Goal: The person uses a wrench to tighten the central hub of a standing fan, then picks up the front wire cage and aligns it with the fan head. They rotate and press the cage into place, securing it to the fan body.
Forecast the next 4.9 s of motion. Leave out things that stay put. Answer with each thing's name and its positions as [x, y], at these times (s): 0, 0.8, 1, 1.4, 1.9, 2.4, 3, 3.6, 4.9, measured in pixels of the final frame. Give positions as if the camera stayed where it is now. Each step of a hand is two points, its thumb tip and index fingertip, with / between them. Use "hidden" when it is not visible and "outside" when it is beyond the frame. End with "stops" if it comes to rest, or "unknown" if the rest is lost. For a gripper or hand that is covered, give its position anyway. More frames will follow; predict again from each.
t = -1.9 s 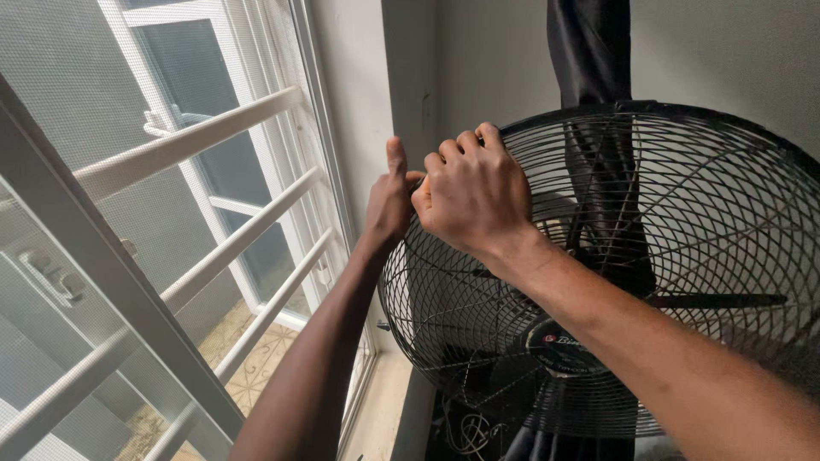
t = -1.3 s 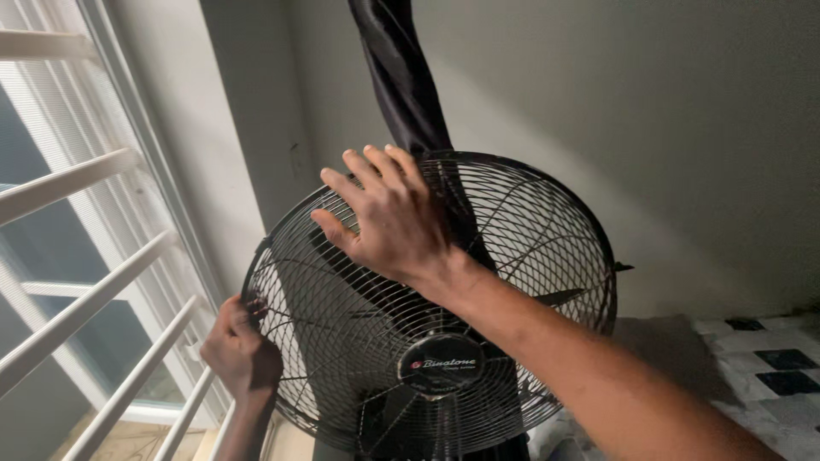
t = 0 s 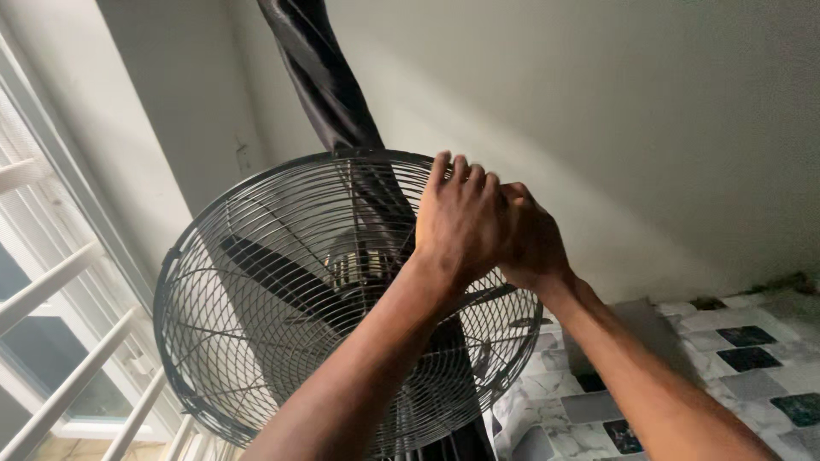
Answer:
black standing fan head with wire cage: [348, 311] [331, 300] [323, 299] [332, 300] [364, 291] [416, 279] [405, 287] [418, 291] [434, 294]
left hand: [520, 202]/[488, 180] [509, 192]/[474, 196] [506, 192]/[475, 199] [507, 193]/[483, 194] [533, 232]/[520, 233] [571, 237]/[535, 236] [547, 257]/[519, 257] [577, 354]/[522, 336] [538, 310]/[498, 343]
right hand: [474, 233]/[495, 197] [531, 288]/[525, 264] [538, 279]/[534, 277] [535, 271]/[530, 274] [530, 266]/[534, 277] [546, 285]/[553, 293] [533, 315]/[542, 327] [544, 311]/[549, 321] [525, 326]/[497, 261]

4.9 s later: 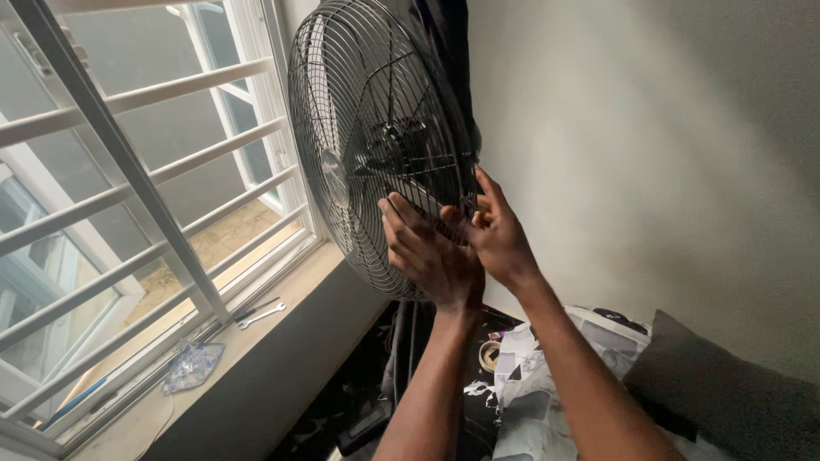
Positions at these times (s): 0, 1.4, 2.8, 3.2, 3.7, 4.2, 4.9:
black standing fan head with wire cage: [378, 147] [404, 149] [402, 127] [402, 128] [403, 134] [397, 154] [389, 143]
left hand: [459, 206]/[392, 197] [489, 228]/[397, 194] [488, 235]/[401, 189] [505, 233]/[397, 197] [503, 243]/[403, 210] [500, 256]/[399, 212] [497, 248]/[397, 209]
right hand: [446, 216]/[481, 171] [477, 213]/[480, 182] [483, 190]/[483, 174] [506, 189]/[483, 168] [505, 185]/[482, 153] [499, 156]/[476, 155] [496, 169]/[474, 161]

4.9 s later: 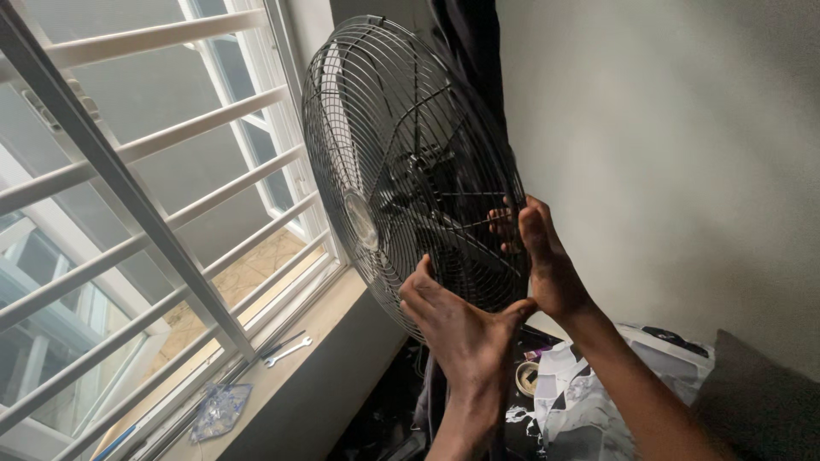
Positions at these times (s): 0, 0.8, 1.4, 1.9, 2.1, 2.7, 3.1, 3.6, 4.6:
black standing fan head with wire cage: [410, 186] [406, 192] [364, 197] [382, 201] [391, 202] [385, 201] [393, 202] [441, 199] [429, 199]
left hand: [539, 301]/[423, 258] [538, 304]/[431, 260] [392, 224]/[355, 194] [320, 122]/[304, 113] [310, 100]/[319, 104] [296, 111]/[312, 129] [286, 146]/[293, 158] [326, 257]/[339, 257] [345, 261]/[347, 255]
right hand: [534, 213]/[505, 198] [550, 215]/[513, 200] [423, 227]/[466, 187] [383, 183]/[410, 135] [382, 188]/[409, 140] [399, 194]/[431, 139] [485, 197]/[524, 137] [474, 192]/[493, 158] [304, 253]/[274, 196]

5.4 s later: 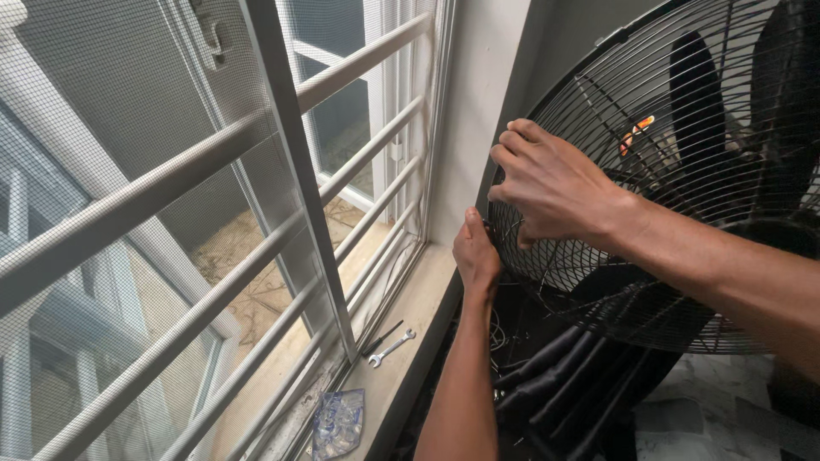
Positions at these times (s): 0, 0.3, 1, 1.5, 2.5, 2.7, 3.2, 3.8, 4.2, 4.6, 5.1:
black standing fan head with wire cage: [698, 179] [695, 184] [683, 181] [687, 180] [695, 184] [691, 190] [695, 179] [715, 177] [717, 178] [725, 192] [668, 189]
left hand: [469, 211]/[492, 234] [467, 213]/[489, 236] [466, 224]/[492, 226] [467, 217]/[521, 222] [507, 203]/[516, 216] [507, 198]/[517, 209] [501, 188]/[514, 195] [487, 186]/[501, 186] [484, 249]/[525, 243] [495, 282]/[527, 262] [492, 286]/[510, 271]
right hand: [533, 247]/[504, 193] [530, 249]/[504, 198] [528, 241]/[510, 193] [526, 231]/[521, 191] [516, 250]/[521, 191] [495, 245]/[522, 186] [476, 223]/[523, 182] [489, 191]/[527, 182] [487, 182]/[521, 185] [567, 241]/[570, 233] [698, 358]/[683, 362]

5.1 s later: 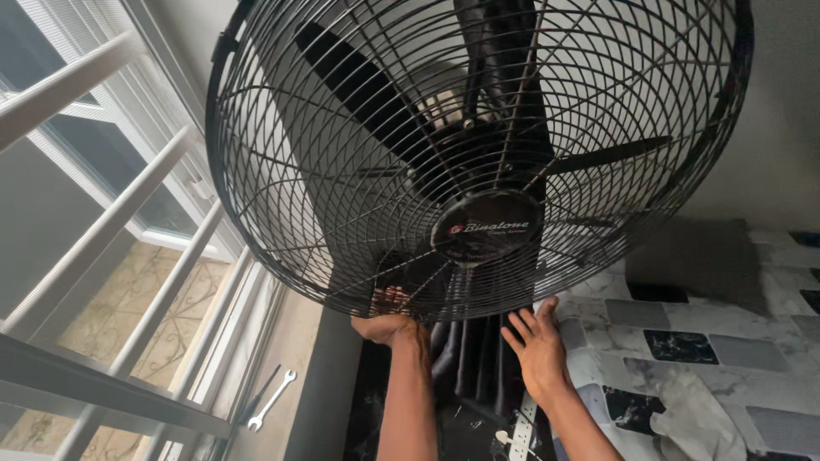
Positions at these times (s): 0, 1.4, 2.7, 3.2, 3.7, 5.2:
black standing fan head with wire cage: [480, 147] [419, 151] [409, 146] [405, 146] [391, 147] [389, 155]
left hand: [354, 310]/[367, 284] [467, 317]/[493, 272] [499, 306]/[518, 259] [486, 318]/[511, 265] [492, 321]/[512, 273] [488, 311]/[514, 258]
right hand: [552, 303]/[549, 302] [593, 295]/[578, 279] [637, 253]/[600, 238] [642, 242]/[565, 259] [588, 255]/[575, 278] [617, 220]/[573, 219]

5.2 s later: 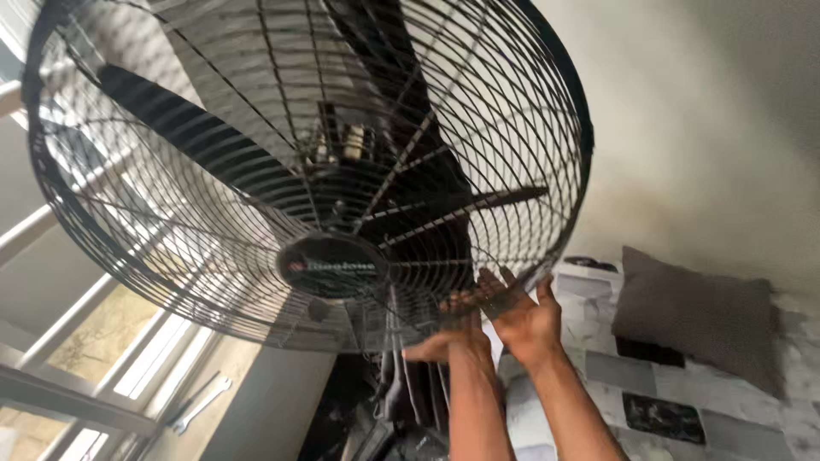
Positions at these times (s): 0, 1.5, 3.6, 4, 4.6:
black standing fan head with wire cage: [318, 179] [338, 186] [398, 197] [405, 178] [386, 187]
left hand: [404, 350]/[445, 298] [406, 360]/[438, 320] unknown
right hand: [547, 275]/[503, 266] [535, 241]/[493, 244] [534, 249]/[500, 274] [521, 278]/[510, 283] [438, 353]/[392, 357]

